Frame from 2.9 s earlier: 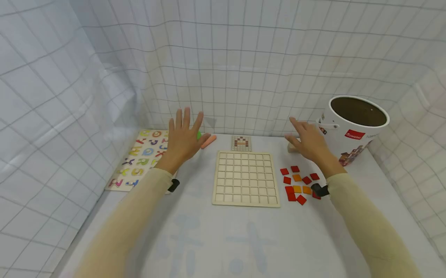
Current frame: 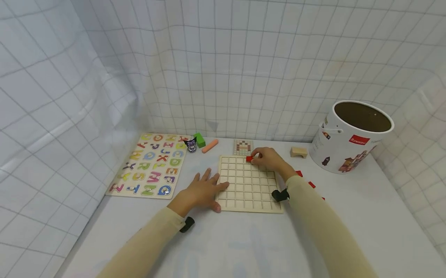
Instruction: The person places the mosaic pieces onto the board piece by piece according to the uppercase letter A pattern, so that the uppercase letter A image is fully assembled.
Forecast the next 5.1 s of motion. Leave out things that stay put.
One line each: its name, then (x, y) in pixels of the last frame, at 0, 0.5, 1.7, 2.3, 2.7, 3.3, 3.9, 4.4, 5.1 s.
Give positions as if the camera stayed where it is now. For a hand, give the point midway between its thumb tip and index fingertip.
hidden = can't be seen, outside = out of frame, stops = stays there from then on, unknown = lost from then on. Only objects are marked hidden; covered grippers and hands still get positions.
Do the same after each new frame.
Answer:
red square tile: (299, 173) (299, 173) (299, 173) (299, 173) (298, 173) (299, 172) (294, 166) (273, 162) (255, 166)
right hand: (244, 159) (241, 159) (301, 173) (293, 174) (292, 174) (292, 173) (288, 168) (267, 163) (249, 166)

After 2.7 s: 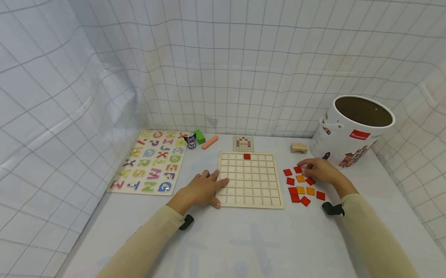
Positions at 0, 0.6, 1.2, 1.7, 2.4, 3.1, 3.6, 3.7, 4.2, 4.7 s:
red square tile: (298, 169) (299, 168) (294, 162) (273, 158) (255, 163) stops
right hand: (292, 170) (292, 169) (288, 164) (267, 160) (249, 163) (256, 160) (297, 167) (303, 171) (304, 180) (302, 180)

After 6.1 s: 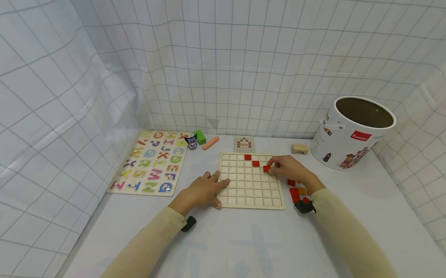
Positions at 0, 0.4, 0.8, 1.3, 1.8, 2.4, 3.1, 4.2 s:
red square tile: (288, 173) (288, 173) (288, 173) (288, 173) (288, 173) (288, 174) (287, 171) (265, 177)
right hand: (260, 170) (258, 171) (261, 166) (288, 168) (282, 172) (282, 173) (281, 171) (261, 178)

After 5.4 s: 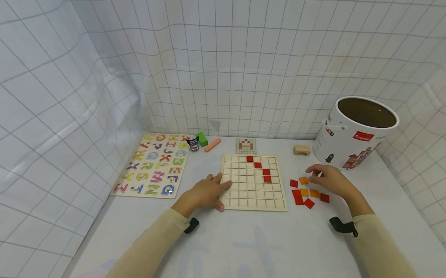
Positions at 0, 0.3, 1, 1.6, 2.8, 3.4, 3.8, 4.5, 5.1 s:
red square tile: (325, 198) (325, 198) (324, 198) (328, 192) (278, 179) (268, 186) stops
right hand: (299, 177) (310, 190) (316, 199) (316, 193) (271, 180) (262, 187) (262, 186) (297, 180) (285, 182)

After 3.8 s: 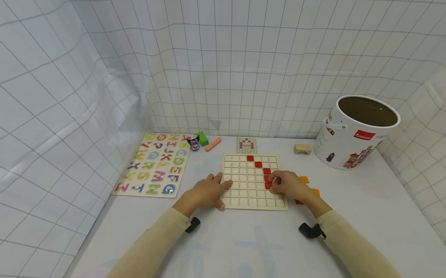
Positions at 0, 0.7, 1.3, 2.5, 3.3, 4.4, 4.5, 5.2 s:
red square tile: (294, 182) (294, 182) (294, 182) (293, 178) (273, 167) (242, 163) stops
right hand: (263, 185) (297, 179) (285, 182) (284, 179) (265, 167) (236, 164) (236, 164) (281, 168)

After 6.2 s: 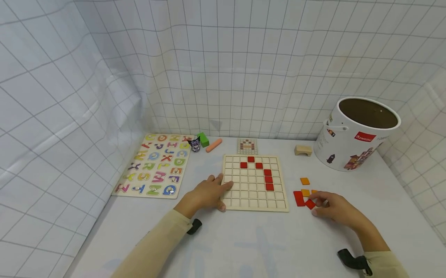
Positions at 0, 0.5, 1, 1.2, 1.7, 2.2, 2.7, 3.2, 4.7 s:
red square tile: (310, 204) (310, 204) (310, 205) (312, 203) (311, 194) (302, 186) (254, 169) (239, 170) (236, 172)
right hand: (301, 206) (301, 206) (303, 207) (303, 204) (302, 195) (294, 185) (247, 170) (231, 170) (294, 196)

